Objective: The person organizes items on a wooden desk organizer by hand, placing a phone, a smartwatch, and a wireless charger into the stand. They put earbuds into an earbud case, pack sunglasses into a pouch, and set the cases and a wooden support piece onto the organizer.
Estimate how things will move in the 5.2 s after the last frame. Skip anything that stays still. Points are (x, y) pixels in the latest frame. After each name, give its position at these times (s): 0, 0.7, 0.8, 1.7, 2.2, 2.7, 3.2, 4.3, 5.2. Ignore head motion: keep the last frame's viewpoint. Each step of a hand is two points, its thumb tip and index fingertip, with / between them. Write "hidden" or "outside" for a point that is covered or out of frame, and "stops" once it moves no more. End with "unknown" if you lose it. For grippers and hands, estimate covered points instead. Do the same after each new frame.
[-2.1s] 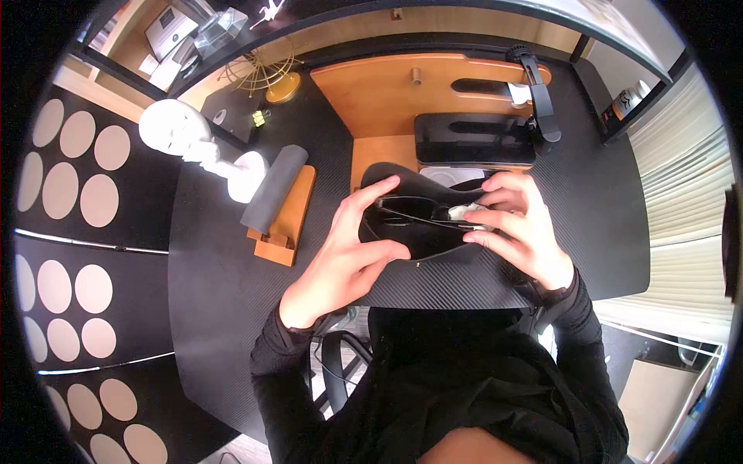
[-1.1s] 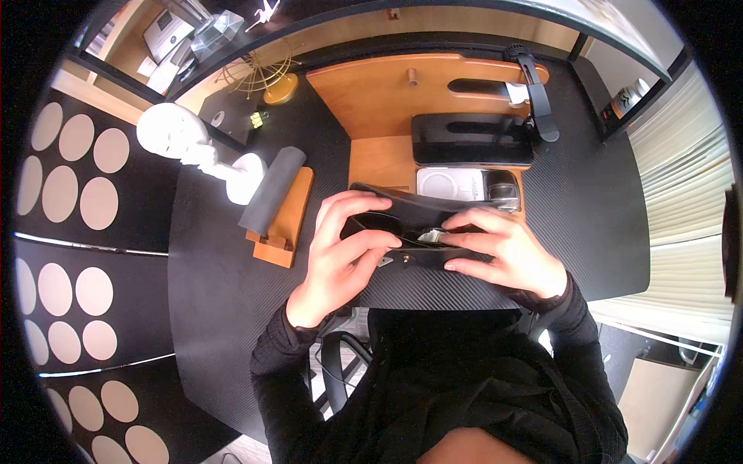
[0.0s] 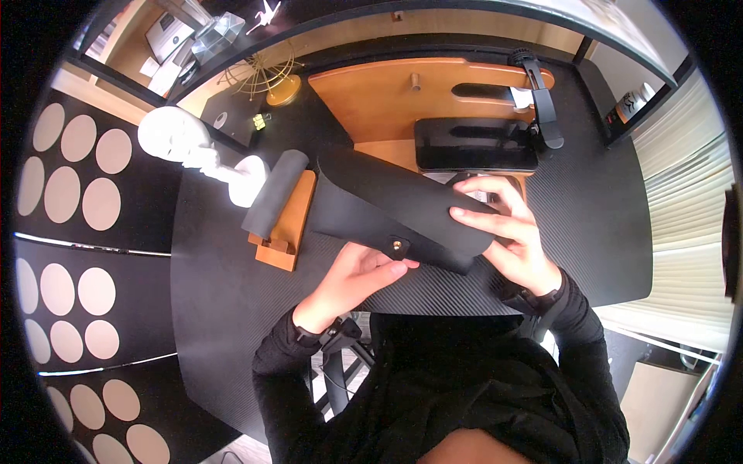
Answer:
black leather glasses pouch: (401, 212) (367, 216) (374, 225) (401, 225) (419, 241) (410, 232) (411, 233) (367, 138) (364, 97)
gray glasses case: (276, 193) (276, 193) (276, 193) (276, 193) (276, 193) (276, 193) (276, 193) (277, 187) (355, 141)
left hand: (407, 265)/(413, 227) (364, 246)/(341, 189) (368, 254)/(356, 195) (421, 272)/(382, 200) (428, 287)/(394, 197) (424, 272)/(377, 197) (412, 261)/(388, 202) (282, 211)/(257, 188) (393, 176)/(347, 135)
right hand: (470, 236)/(450, 215) (463, 263)/(455, 260) (466, 255)/(453, 243) (431, 251)/(442, 244) (447, 255)/(458, 244) (427, 254)/(442, 245) (429, 256)/(445, 249) (378, 161)/(390, 119) (387, 125)/(399, 100)

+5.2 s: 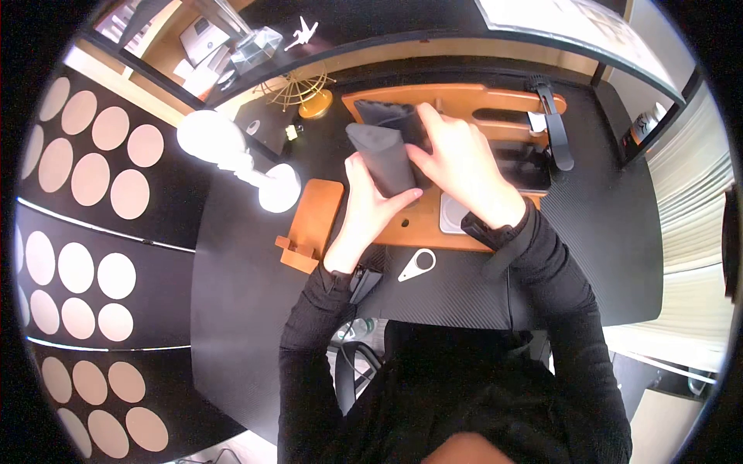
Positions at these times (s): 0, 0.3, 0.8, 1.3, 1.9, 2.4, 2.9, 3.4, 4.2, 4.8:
gray glasses case: (383, 158) (386, 156) (389, 158) (396, 155) (396, 152) (397, 157) (386, 130) stops
wooden phone support piece: (311, 224) (311, 224) (311, 224) (311, 224) (311, 224) (311, 224) (316, 229) (307, 202) (378, 197) (390, 186)
left hand: (417, 192)/(376, 151) (420, 191)/(378, 150) (409, 182)/(386, 153) (409, 187)/(379, 157) (416, 189)/(369, 134) (349, 208)/(339, 171) (320, 251)/(300, 206) (313, 222)/(286, 176) (413, 222)/(355, 171) (388, 218)/(350, 158)
right hand: (413, 145)/(424, 122) (419, 142)/(430, 126) (415, 152)/(409, 120) (406, 157)/(422, 118) (409, 170)/(430, 114) (415, 169)/(443, 154) (417, 216)/(435, 202) (392, 237)/(404, 211) (400, 172)/(399, 156) (414, 161)/(412, 142)

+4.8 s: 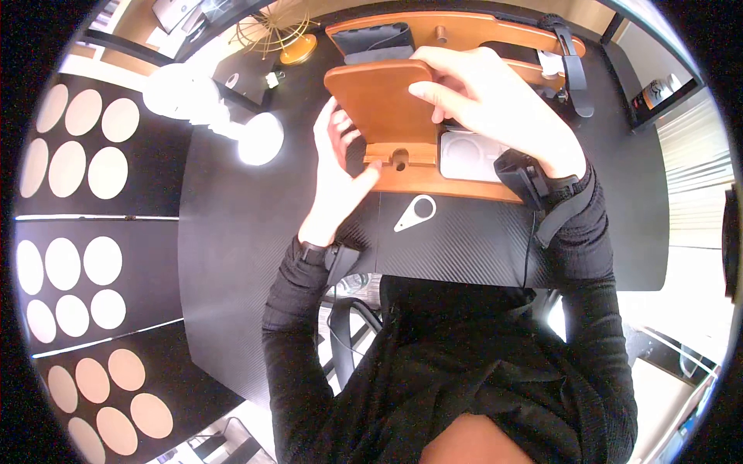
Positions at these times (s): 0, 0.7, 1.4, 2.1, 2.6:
small metal ring tool: (416, 212) (416, 212) (416, 212) (404, 222) (422, 207)
left hand: (382, 161)/(336, 95) (373, 171)/(369, 128) (370, 174)/(367, 133) (368, 173)/(364, 136) (372, 173)/(357, 141)
right hand: (415, 90)/(410, 71) (403, 97)/(407, 88) (444, 163)/(436, 135) (418, 214)/(422, 208) (439, 200)/(440, 190)

